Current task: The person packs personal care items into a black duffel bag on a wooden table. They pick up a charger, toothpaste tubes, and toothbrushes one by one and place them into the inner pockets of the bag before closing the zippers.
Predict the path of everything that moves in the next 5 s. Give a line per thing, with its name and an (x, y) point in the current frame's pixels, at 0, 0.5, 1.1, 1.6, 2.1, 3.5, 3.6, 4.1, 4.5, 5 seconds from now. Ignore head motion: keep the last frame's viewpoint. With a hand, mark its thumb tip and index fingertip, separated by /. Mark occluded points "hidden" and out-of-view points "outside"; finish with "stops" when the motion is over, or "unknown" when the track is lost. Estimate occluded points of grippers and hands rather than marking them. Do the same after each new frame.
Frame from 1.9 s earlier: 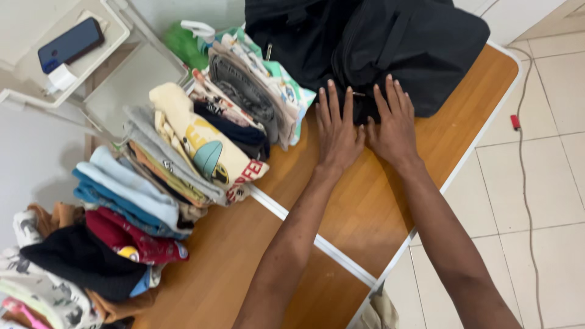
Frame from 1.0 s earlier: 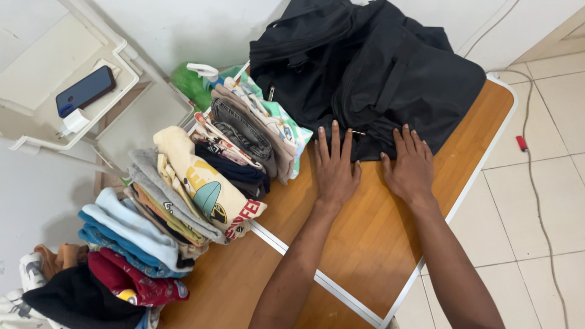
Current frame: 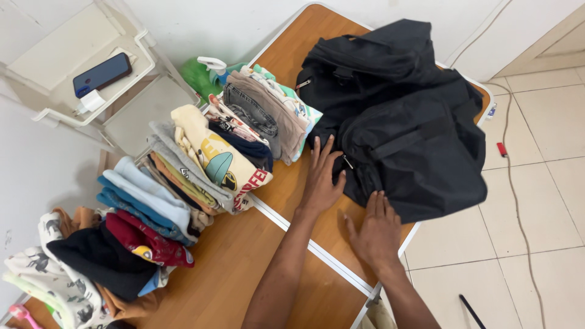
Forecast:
black duffel bag: (393, 123) (376, 156) (373, 193) (370, 183) (371, 183) (358, 216) (354, 216) (335, 269) (327, 262) (333, 226)
left hand: (342, 172)/(341, 153) (321, 199)/(318, 181) (359, 202)/(353, 168) (382, 194)/(379, 161) (397, 192)/(375, 177) outside outside outside outside/(278, 308) (252, 280)/(228, 263)
right hand: (347, 216)/(378, 193) (310, 263)/(328, 230) (287, 299)/(287, 261) (388, 204)/(383, 193) (384, 121)/(397, 111) (470, 115)/(472, 119) (466, 117)/(471, 119) (328, 224)/(318, 211) (272, 273)/(254, 257) (282, 237)/(286, 227)

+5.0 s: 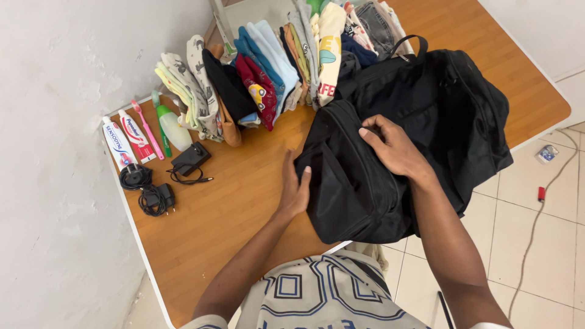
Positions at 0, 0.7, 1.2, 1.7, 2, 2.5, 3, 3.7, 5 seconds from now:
black duffel bag: (402, 146) (393, 149) (388, 147) (383, 150) (382, 149) (387, 146) (393, 147) (391, 150) (393, 152)
left hand: (308, 168)/(291, 150) (289, 150)/(295, 151) (285, 135)/(288, 139) (306, 120)/(313, 120) (305, 112)/(310, 110) (313, 102)/(305, 98) (339, 106)/(335, 99) (336, 134)/(339, 102) (351, 165)/(361, 146)
right hand: (362, 132)/(365, 129) (395, 125)/(384, 138) (382, 134)/(386, 138) (359, 143)/(368, 121) (337, 132)/(331, 103) (333, 129)/(326, 111) (338, 118)/(330, 97) (342, 116)/(341, 106) (365, 165)/(366, 158)

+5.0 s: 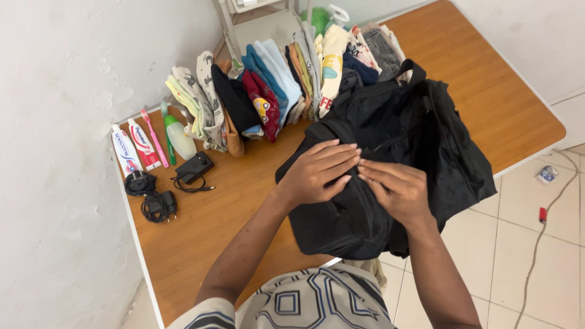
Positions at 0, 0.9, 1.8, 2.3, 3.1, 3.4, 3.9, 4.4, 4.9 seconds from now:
black duffel bag: (388, 164) (394, 167) (388, 166) (381, 167) (362, 167) (372, 173) (365, 171) (358, 171) (350, 172)
left hand: (348, 176)/(358, 158) (328, 187)/(332, 176) (333, 215)/(341, 211) (300, 220)/(307, 211) (278, 266)/(280, 220) (279, 227)/(285, 219) (255, 215)/(249, 220) (240, 214)/(234, 222) (248, 226)/(243, 231)
right hand: (362, 176)/(363, 170) (371, 223)/(376, 222) (366, 240)/(369, 243) (346, 252)/(349, 256) (321, 276)/(324, 262) (316, 222)/(313, 211) (314, 217)/(311, 195) (307, 215)/(315, 201) (273, 181)/(264, 178)

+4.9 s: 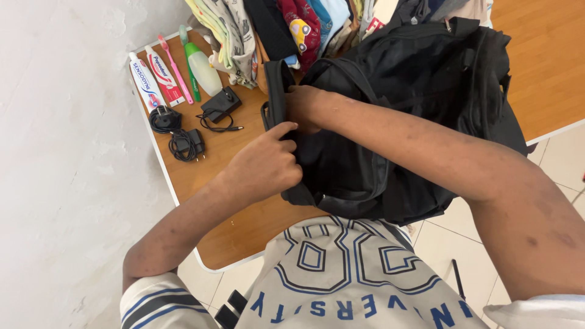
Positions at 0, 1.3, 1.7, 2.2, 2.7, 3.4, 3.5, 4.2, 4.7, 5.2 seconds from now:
black charger with wrapped cable: (186, 145) (186, 145) (186, 145) (186, 145) (186, 145) (186, 145) (186, 145) (186, 143) (194, 145) (177, 126)
left hand: (282, 172)/(276, 178) (260, 178)/(255, 182) (262, 186)/(263, 182) (281, 206)/(300, 164) (247, 176)/(242, 150) (202, 144)/(174, 131) (201, 142)/(169, 132) (201, 147)/(176, 136) (210, 152)/(189, 141) (205, 136)/(178, 121)
right hand: (305, 126)/(295, 122) (330, 180)/(318, 185) (329, 193)/(308, 190) (318, 165)/(311, 158) (263, 131)/(260, 123) (186, 133)/(174, 123) (193, 137)/(183, 129) (212, 142)/(185, 129) (201, 140)/(198, 134) (180, 119)/(174, 112)

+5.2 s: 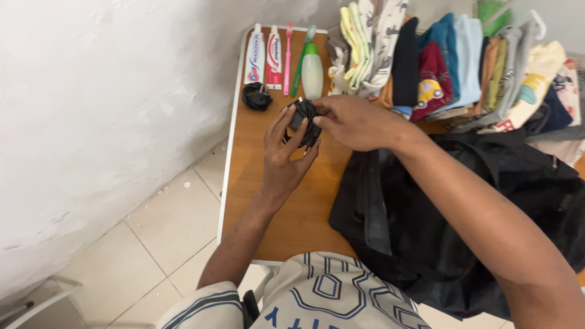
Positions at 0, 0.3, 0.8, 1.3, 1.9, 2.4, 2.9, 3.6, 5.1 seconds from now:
black duffel bag: (462, 219) (462, 219) (462, 219) (455, 217) (450, 212) (458, 217) (464, 224) stops
black charger with wrapped cable: (303, 123) (360, 124) (437, 178) (408, 217) (392, 213) (391, 208) (391, 208) hidden hidden
boxy black power adapter: (314, 112) (314, 112) (314, 112) (314, 112) (314, 112) (314, 112) (314, 112) (315, 114) (380, 115)
left hand: (317, 143)/(309, 121) (367, 153)/(367, 124) (435, 209)/(454, 176) (406, 234)/(415, 212) (393, 229)/(392, 211) (405, 204)/(408, 195) (347, 148)/(352, 130) (314, 139)/(311, 106) (378, 141)/(371, 115)
right hand: (316, 121)/(307, 110) (391, 121)/(379, 102) (480, 187)/(465, 164) (458, 210)/(449, 191) (442, 215)/(435, 194) (442, 211)/(433, 188) (414, 154)/(402, 135) (338, 137)/(331, 119) (402, 132)/(410, 93)

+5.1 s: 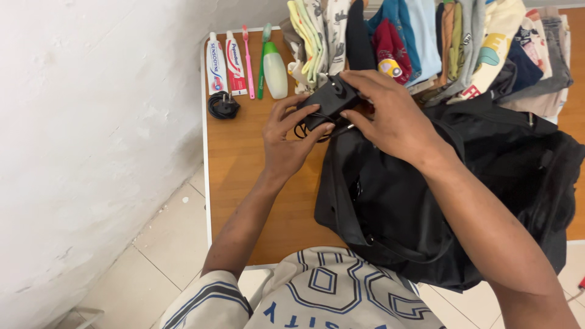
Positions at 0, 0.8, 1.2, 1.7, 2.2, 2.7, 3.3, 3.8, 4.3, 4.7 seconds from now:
boxy black power adapter: (327, 102) (400, 156) (385, 174) (378, 183) hidden hidden hidden hidden hidden hidden
left hand: (330, 127)/(317, 104) (391, 180)/(392, 154) (377, 193)/(381, 176) (352, 212)/(333, 194) (393, 216)/(357, 211) (357, 187)/(368, 178) (267, 118)/(248, 97) (245, 118)/(204, 98) (237, 116)/(219, 100) (237, 117)/(223, 103)
right hand: (346, 116)/(345, 76) (415, 175)/(426, 143) (407, 187)/(406, 164) (405, 183)/(408, 168) (376, 205)/(368, 200) (405, 174)/(390, 163) (287, 124)/(268, 94) (250, 125)/(236, 92) (244, 124)/(234, 91) (236, 127)/(224, 95)

